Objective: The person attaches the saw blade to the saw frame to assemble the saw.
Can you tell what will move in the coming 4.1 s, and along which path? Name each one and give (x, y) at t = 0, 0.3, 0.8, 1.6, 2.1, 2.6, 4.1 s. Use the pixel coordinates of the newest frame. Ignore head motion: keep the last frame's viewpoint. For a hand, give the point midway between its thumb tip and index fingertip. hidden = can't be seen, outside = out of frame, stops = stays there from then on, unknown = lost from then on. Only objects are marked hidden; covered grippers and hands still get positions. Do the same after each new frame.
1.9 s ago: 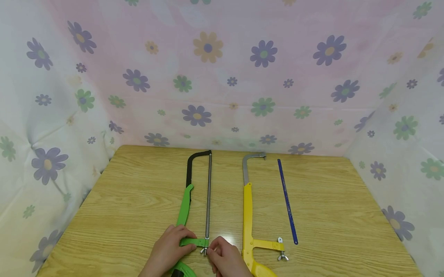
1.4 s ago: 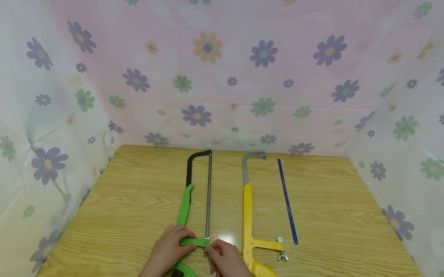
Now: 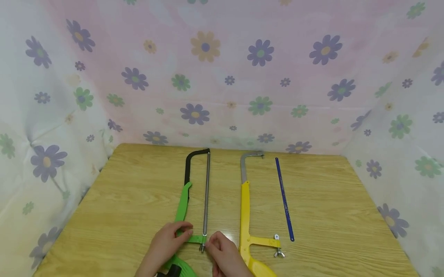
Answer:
blue saw blade: (284, 198) (284, 198) (284, 198) (284, 198) (284, 198) (289, 197) (306, 203)
left hand: (197, 230) (198, 227) (233, 226) (269, 235) (273, 239) (273, 243) (272, 244)
right hand: (210, 247) (213, 239) (259, 206) (300, 190) (295, 199) (297, 206) (319, 212)

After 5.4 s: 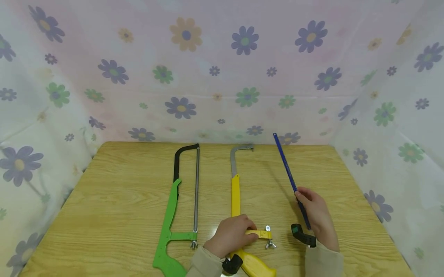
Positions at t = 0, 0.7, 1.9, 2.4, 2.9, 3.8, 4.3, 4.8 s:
blue saw blade: (291, 180) (288, 182) (262, 187) stops
right hand: (300, 190) (291, 187) (268, 192) (267, 190) (267, 189) (268, 204) (270, 210) (271, 215)

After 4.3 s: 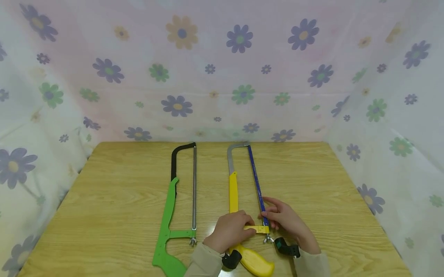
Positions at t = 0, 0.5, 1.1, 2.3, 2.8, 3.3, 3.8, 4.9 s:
right hand: (267, 206) (268, 211) (268, 212) (277, 235) (274, 240) stops

